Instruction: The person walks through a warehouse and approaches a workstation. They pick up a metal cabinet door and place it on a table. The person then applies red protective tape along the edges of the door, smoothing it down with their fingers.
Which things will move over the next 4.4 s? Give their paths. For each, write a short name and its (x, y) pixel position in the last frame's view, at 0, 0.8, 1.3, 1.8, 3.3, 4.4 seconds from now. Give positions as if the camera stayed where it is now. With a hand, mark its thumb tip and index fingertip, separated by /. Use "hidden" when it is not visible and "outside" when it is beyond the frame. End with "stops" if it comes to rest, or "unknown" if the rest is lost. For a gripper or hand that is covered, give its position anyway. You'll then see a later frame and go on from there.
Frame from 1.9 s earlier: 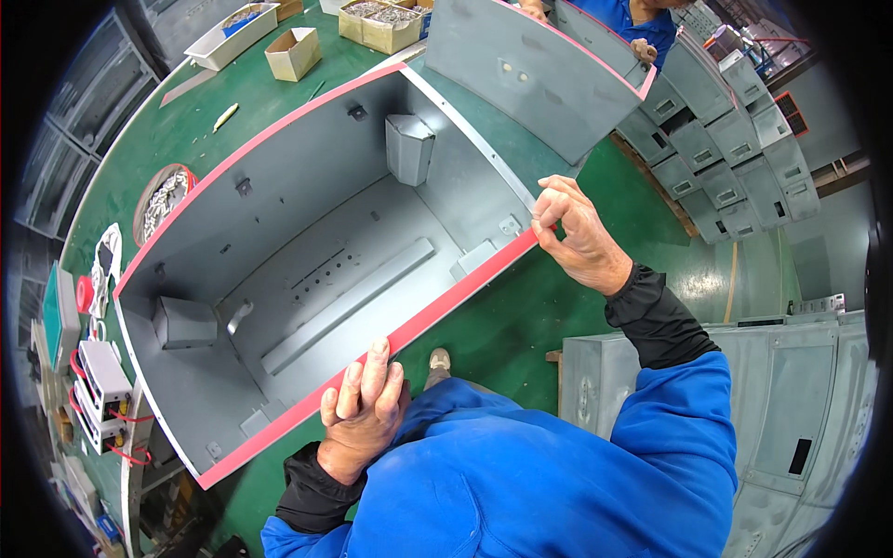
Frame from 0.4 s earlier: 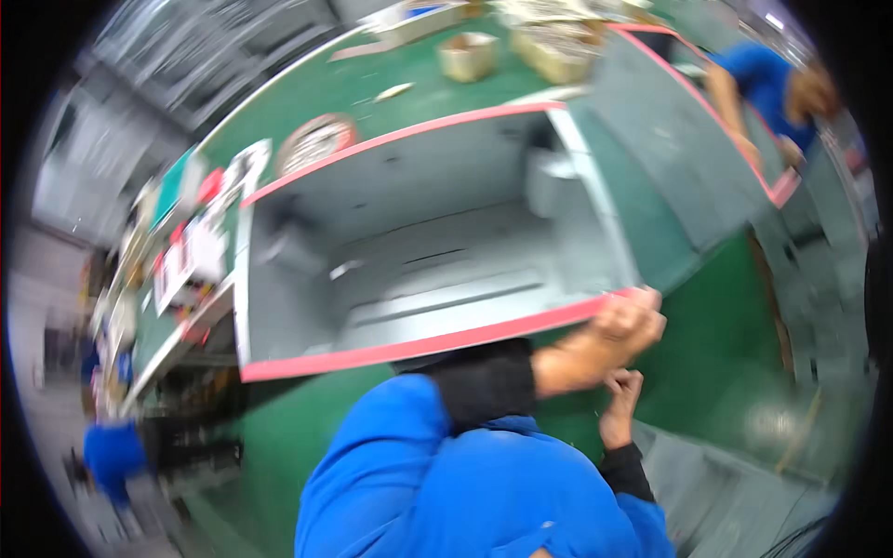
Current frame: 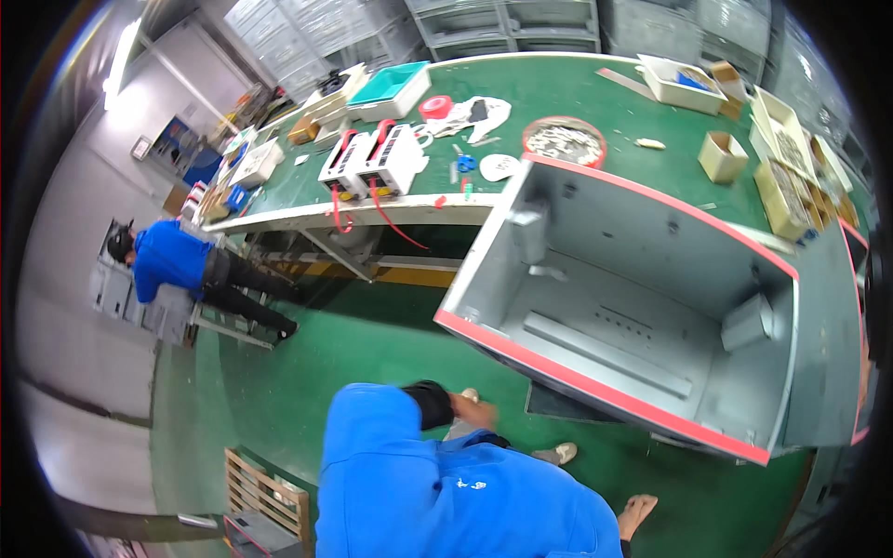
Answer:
red tape strip: (339, 218) (343, 206) (363, 195) (461, 134) (491, 243) (505, 245)
left hand: (487, 430)/(486, 419) (350, 221)/(345, 216) (376, 228)/(388, 207) (451, 140)/(443, 110) (449, 333)/(456, 320) (458, 353)/(472, 327)
right hand: (639, 499)/(640, 501) (524, 417)/(539, 417) (653, 516)/(659, 516) (457, 197)/(461, 192) (481, 301)/(475, 285) (494, 290)/(484, 275)

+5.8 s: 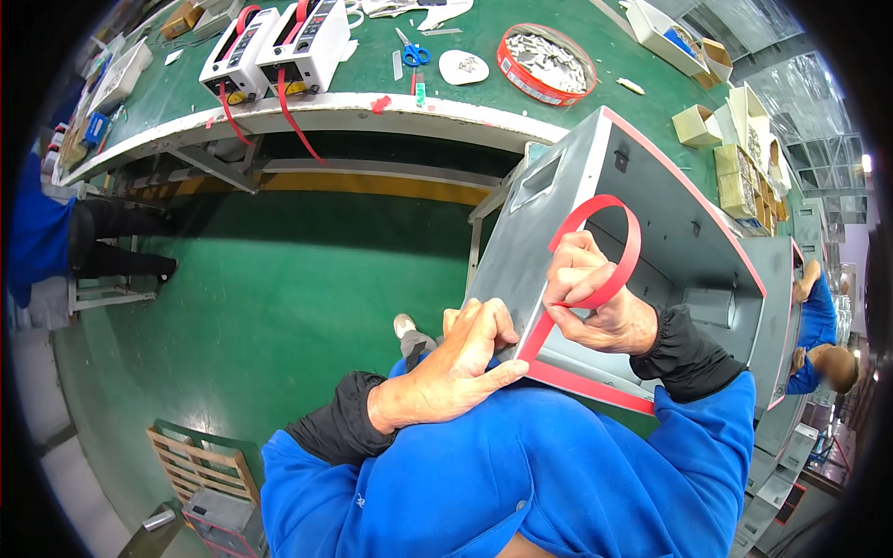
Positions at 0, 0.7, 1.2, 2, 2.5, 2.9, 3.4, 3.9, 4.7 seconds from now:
red tape strip: (617, 279) (618, 212) (586, 216) (586, 219) (595, 222) (586, 223) (580, 230) (578, 231) (587, 241)
left hand: (526, 370)/(511, 341) (518, 364)/(507, 337) (518, 364)/(509, 339) (514, 364)/(507, 339) (519, 358)/(508, 336) (516, 354)/(506, 332) (516, 358)/(508, 335) (516, 357)/(508, 335) (522, 339)/(500, 324)
right hand: (550, 306)/(571, 309) (607, 207)/(613, 153) (582, 203)/(581, 165) (577, 203)/(579, 171) (649, 114)/(663, 88) (629, 107)/(640, 91) (610, 116)/(616, 108) (608, 115)/(614, 108) (621, 154)/(616, 104)

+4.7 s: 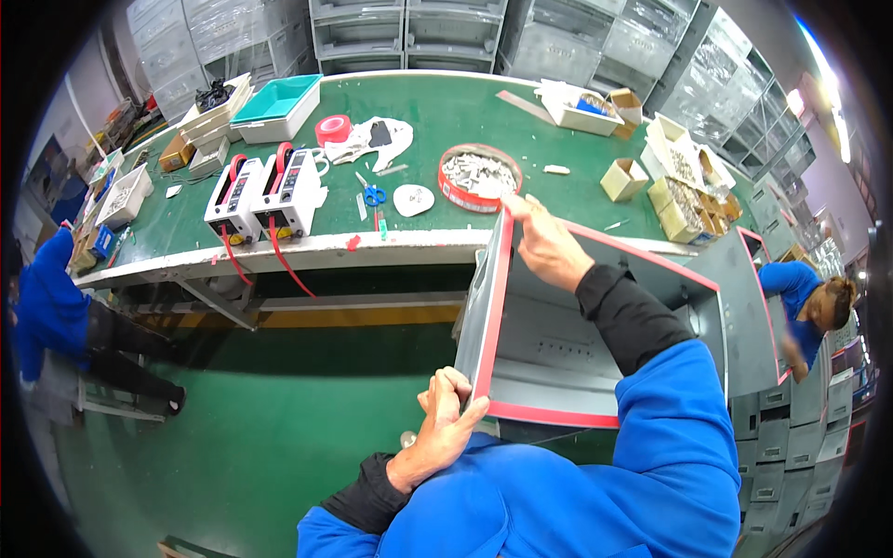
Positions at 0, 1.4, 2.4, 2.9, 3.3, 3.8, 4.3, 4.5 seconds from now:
red tape strip: (495, 304) (531, 301) stops
red tape strip: (233, 258) (214, 254) (722, 388) (799, 414) (795, 393) (778, 378) (769, 357) (765, 359)
left hand: (485, 400)/(466, 393) (220, 262)/(209, 260) (649, 335)/(693, 370) (705, 434)/(702, 426) (731, 406)/(732, 399) (707, 420)/(714, 398) (681, 446)/(705, 441) (683, 444)/(708, 440)
right hand: (530, 235)/(509, 199) (568, 364)/(568, 347) (607, 430)/(603, 434) (736, 418)/(744, 410) (736, 386)/(751, 383) (738, 388)/(746, 363) (711, 400)/(725, 381) (710, 397)/(723, 379)

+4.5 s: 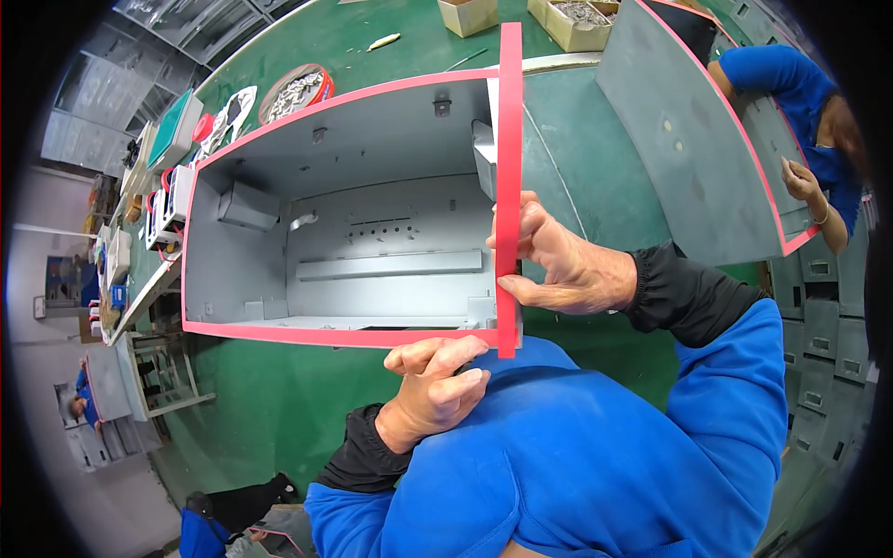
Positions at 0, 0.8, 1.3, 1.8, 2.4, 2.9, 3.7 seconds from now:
red tape strip: (509, 188) (501, 192) (530, 222) (539, 202) (510, 197) stops
left hand: (479, 367)/(484, 375) (486, 372)/(490, 375) (504, 361)/(509, 366) (504, 351)/(512, 360) (485, 365)/(491, 370) (486, 368)/(487, 375) (488, 372)/(490, 375)
right hand: (506, 285)/(494, 250) (506, 274)/(489, 230) (534, 267)/(515, 213) (538, 259)/(522, 222) (506, 273)/(485, 228) (512, 276)/(499, 233) (511, 274)/(489, 228)

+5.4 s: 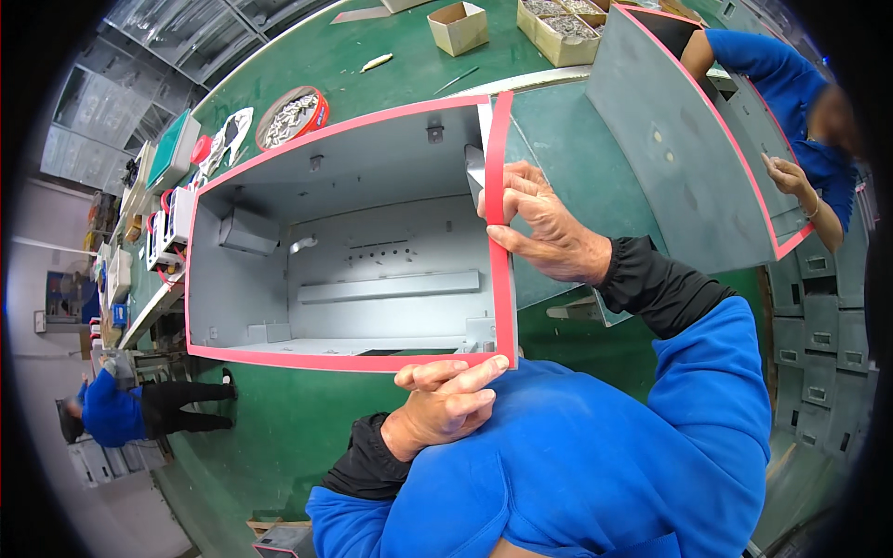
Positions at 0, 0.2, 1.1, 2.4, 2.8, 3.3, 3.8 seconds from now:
left hand: (479, 385)/(491, 393) (482, 388)/(489, 397) (486, 385)/(491, 397) (490, 79)/(483, 48) (480, 105)/(476, 76) (471, 104)/(474, 83) (473, 105)/(480, 84)
right hand: (496, 231)/(508, 229) (495, 233)/(508, 229) (502, 230)/(510, 229) (521, 170)/(518, 139) (563, 261)/(560, 242) (564, 289)/(562, 275) (567, 291)/(564, 277)

